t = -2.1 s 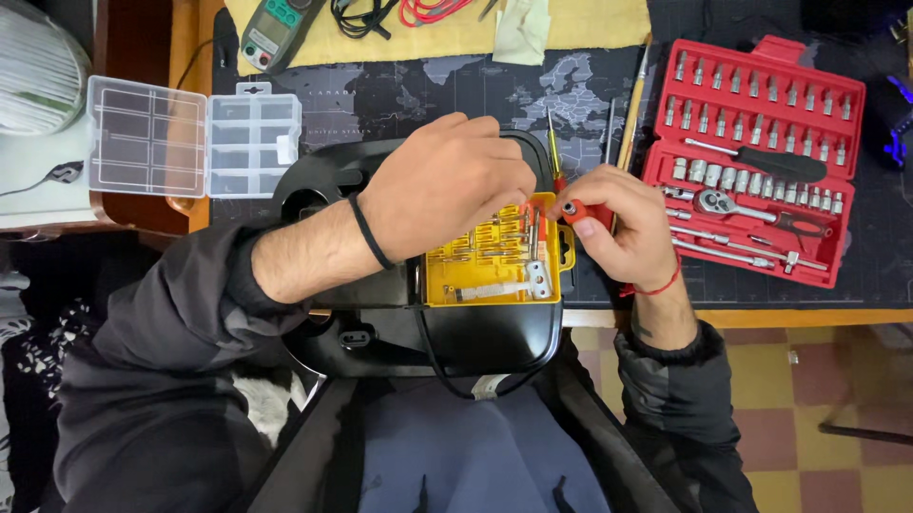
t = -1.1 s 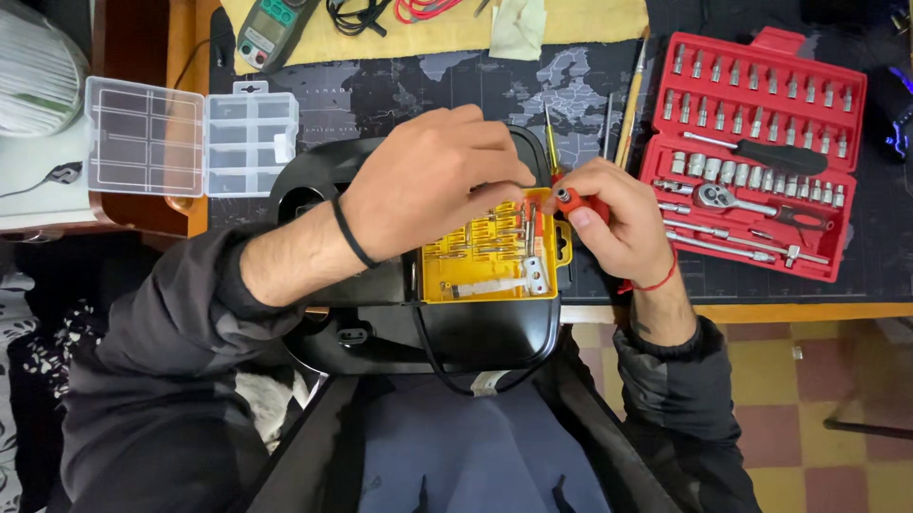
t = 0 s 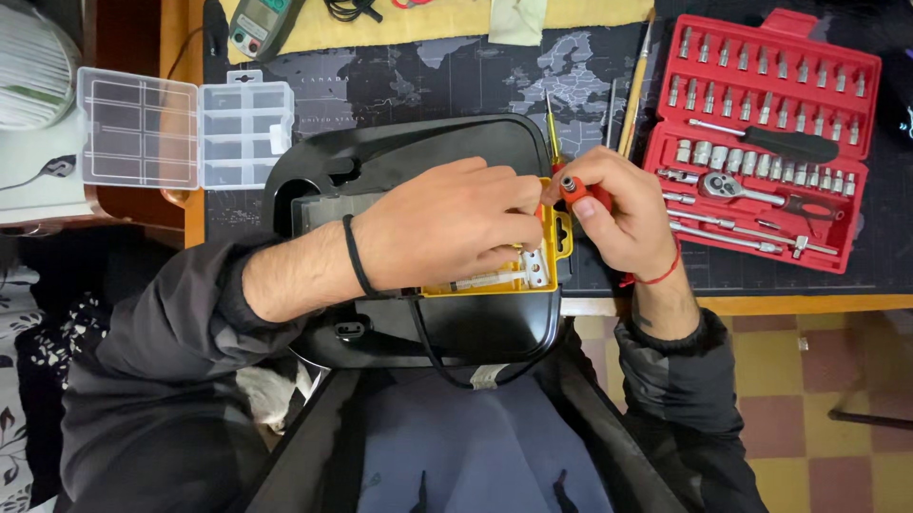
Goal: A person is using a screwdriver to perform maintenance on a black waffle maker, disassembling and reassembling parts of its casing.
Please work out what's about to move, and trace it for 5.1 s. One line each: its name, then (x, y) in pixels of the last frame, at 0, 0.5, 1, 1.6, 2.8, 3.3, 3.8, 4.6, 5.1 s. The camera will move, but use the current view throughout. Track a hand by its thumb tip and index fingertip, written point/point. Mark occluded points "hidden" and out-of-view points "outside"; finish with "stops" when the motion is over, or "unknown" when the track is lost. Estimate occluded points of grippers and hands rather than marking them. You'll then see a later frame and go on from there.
left hand: (518, 234)/(507, 247) (496, 217)/(482, 227) (478, 217)/(497, 238) (482, 218)/(497, 232) (464, 186)/(479, 202) (483, 190)/(481, 201) (436, 137)/(442, 139) (471, 175)/(459, 172) (476, 160)/(455, 188)

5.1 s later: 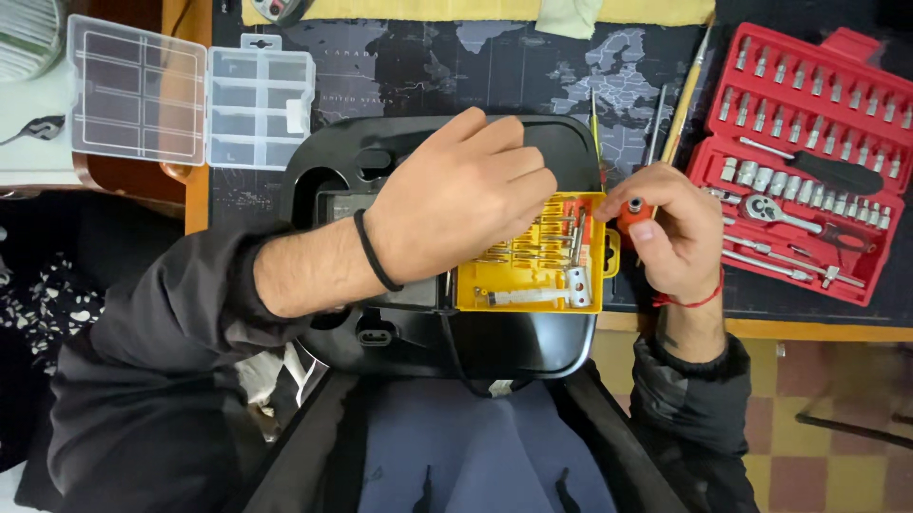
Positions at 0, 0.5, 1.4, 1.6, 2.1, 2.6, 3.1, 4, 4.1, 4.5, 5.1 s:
red and yellow screwdriver: (636, 214) (639, 214) (639, 211) (639, 211) (638, 214) (634, 223) (619, 246) (618, 251) (620, 249) (620, 263) (651, 284)
yellow bit case with clear lid: (476, 265) (476, 265) (476, 265) (476, 265) (476, 265) (476, 265) (476, 265) (476, 265) (476, 265) (467, 256) (459, 222)
small metal screwdriver bit: hidden hidden hidden hidden (575, 265) (567, 228) (590, 268) (565, 223) (569, 224) (570, 245) (561, 281)
left hand: (532, 173)/(508, 202) (564, 189)/(558, 205) (581, 242)/(567, 249) (579, 256)/(572, 262) (576, 257)/(568, 260) (555, 223)/(562, 224) (577, 267)/(581, 264) (479, 249)/(505, 196) (467, 293)/(490, 189) (481, 318)/(497, 188) (473, 281)/(471, 150)
right hand: (639, 220)/(613, 209) (639, 218)/(616, 212) (639, 221)/(611, 211) (637, 220)/(610, 212) (635, 221)/(612, 212) (627, 226)/(619, 211) (583, 252)/(594, 229) (606, 260)/(598, 236) (611, 258)/(604, 235) (612, 265)/(607, 248) (622, 300)/(657, 262)

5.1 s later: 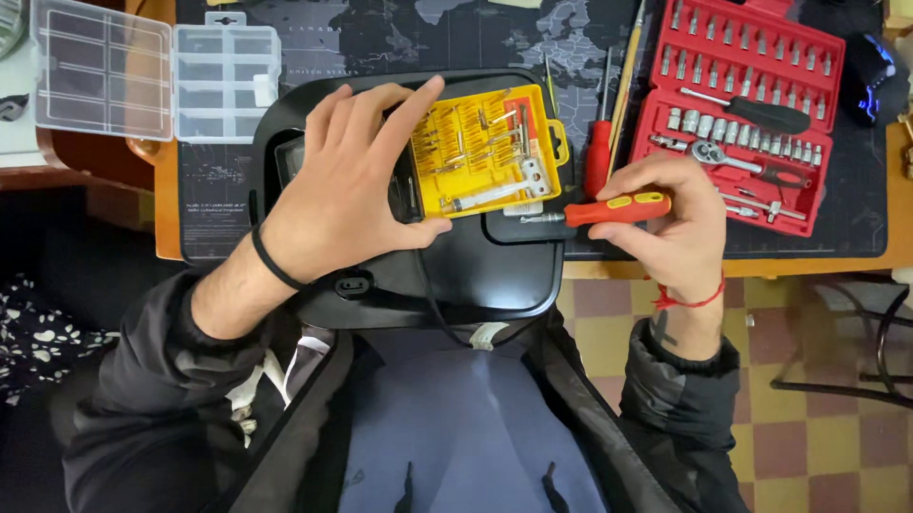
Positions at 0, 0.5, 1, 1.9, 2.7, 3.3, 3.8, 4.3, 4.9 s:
red and yellow screwdriver: (611, 211) (611, 184) (585, 189) (545, 208) (538, 202) (552, 205) (556, 201) (555, 200) (546, 205)
small metal screwdriver bit: (529, 219) (529, 215) (515, 208) hidden hidden hidden hidden hidden hidden
left hand: (446, 226)/(433, 85) (436, 244)/(421, 85) (434, 261)/(412, 83) (399, 241)/(390, 90) (421, 272)/(408, 91) stops
right hand: (586, 230)/(614, 190) (612, 210)/(630, 128) (566, 226)/(598, 116) (545, 228)/(547, 201) (535, 212)/(529, 183) (542, 248)/(550, 200) (573, 203)/(558, 210) (563, 208)/(552, 214) (556, 209)/(544, 198)

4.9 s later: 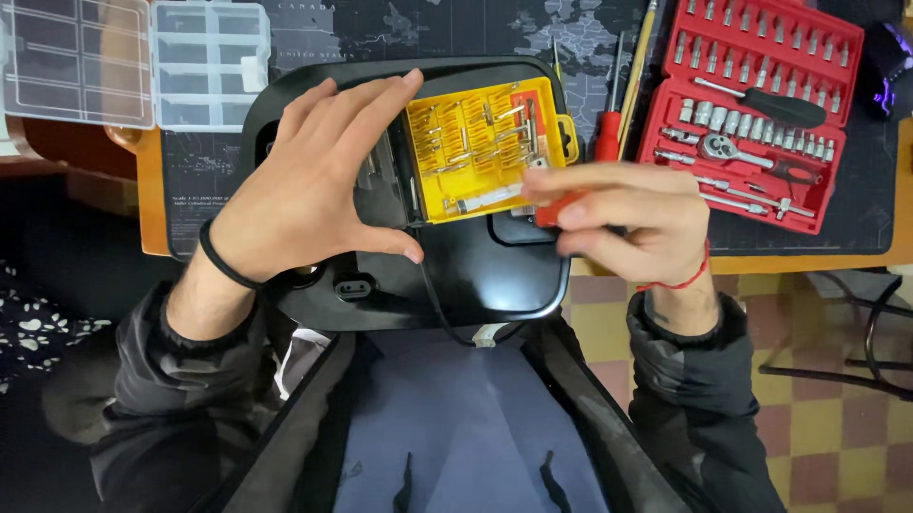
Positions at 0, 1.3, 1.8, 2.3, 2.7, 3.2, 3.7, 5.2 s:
red and yellow screwdriver: (558, 211) (591, 143) (595, 98) (596, 106) (568, 127) (565, 122) (597, 77) outside
yellow bit case with clear lid: (428, 160) (423, 164) (427, 167) (429, 162) (425, 166) (427, 166) (432, 120) (434, 6)
small metal screwdriver bit: hidden (526, 123) (542, 60) (543, 69) (508, 117) (504, 113) hidden outside
left hand: (425, 270)/(412, 81) (361, 269)/(323, 94) (371, 255)/(337, 96) (361, 258)/(335, 102) (354, 257)/(328, 94) (353, 252)/(330, 92) (347, 216)/(324, 24) (367, 74)/outside
right hand: (567, 215)/(555, 204) (597, 163)/(639, 147) (626, 110)/(600, 89) (548, 146)/(578, 105) (529, 222)/(558, 124) (526, 215)/(545, 120) (545, 185)/(579, 89) (514, 55)/outside

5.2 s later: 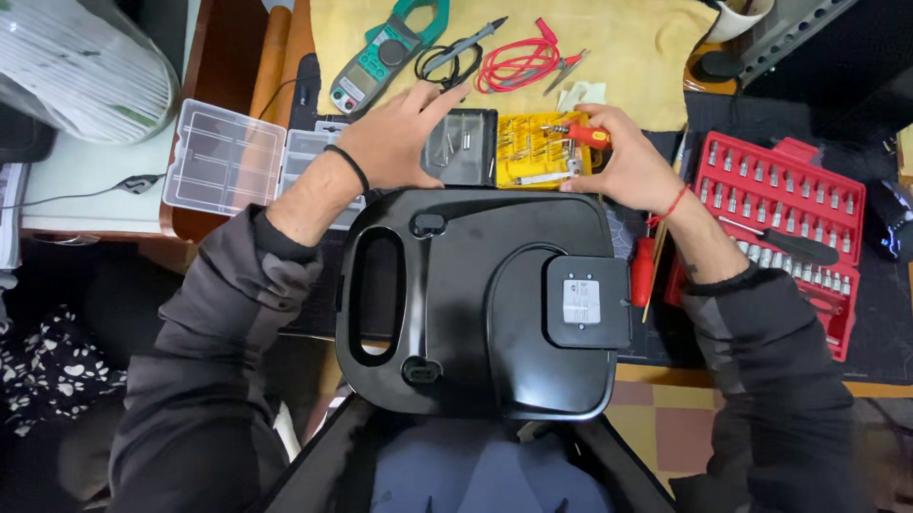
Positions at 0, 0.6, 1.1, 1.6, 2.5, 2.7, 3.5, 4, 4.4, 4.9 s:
red and yellow screwdriver: (585, 135) (596, 133) (657, 189) (666, 293) (646, 298) (640, 303) stops
yellow bit case with clear lid: (502, 150) (499, 152) (504, 168) stops
small metal screwdriver bit: (546, 128) (560, 120) (601, 179) (587, 305) (590, 323) stops
left hand: (442, 193)/(467, 84) (433, 186)/(459, 92) (448, 215)/(462, 124) (504, 342)/(515, 286) (467, 330)/(484, 287) (485, 352)/(488, 316) (482, 337)/(489, 316) stops
right hand: (563, 188)/(576, 133) (573, 184)/(588, 125) (676, 190)/(657, 193) (667, 304)/(702, 270) (649, 313)/(673, 269) (638, 315)/(665, 276) (639, 313)/(659, 274) (629, 317)/(647, 276) (634, 313)/(654, 273) (634, 316)/(653, 271)

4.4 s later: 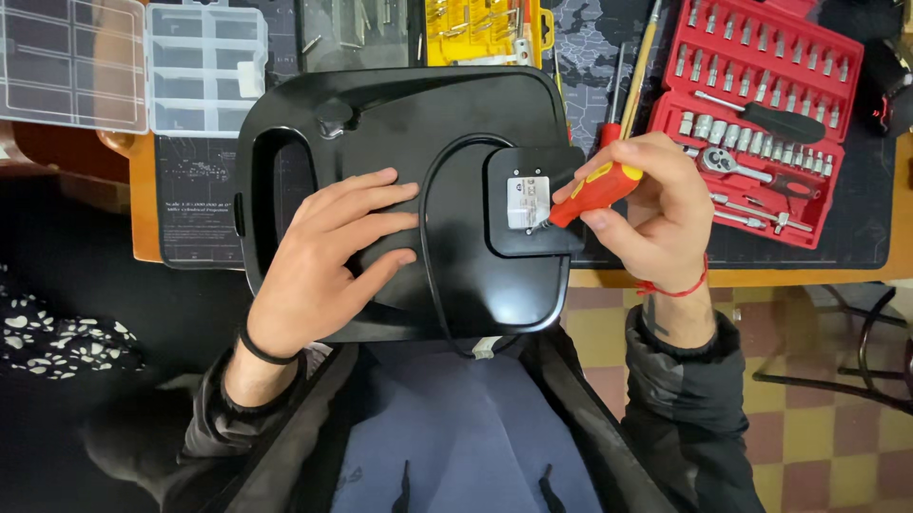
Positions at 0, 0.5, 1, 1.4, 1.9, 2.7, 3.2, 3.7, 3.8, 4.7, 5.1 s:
red and yellow screwdriver: (591, 194) (587, 195) (547, 231) (565, 223) (570, 230) (565, 230) (563, 227) (563, 227) (565, 225) (563, 228) (564, 236)
right hand: (585, 206)/(607, 153) (585, 211)/(606, 152) (532, 275)/(545, 216) (537, 253)/(581, 203) (549, 270)/(577, 209) (585, 228)/(564, 214) (564, 262)/(564, 229) (548, 249)/(568, 220) (569, 233)/(571, 212) (574, 232)/(561, 212) (594, 239)/(559, 216)

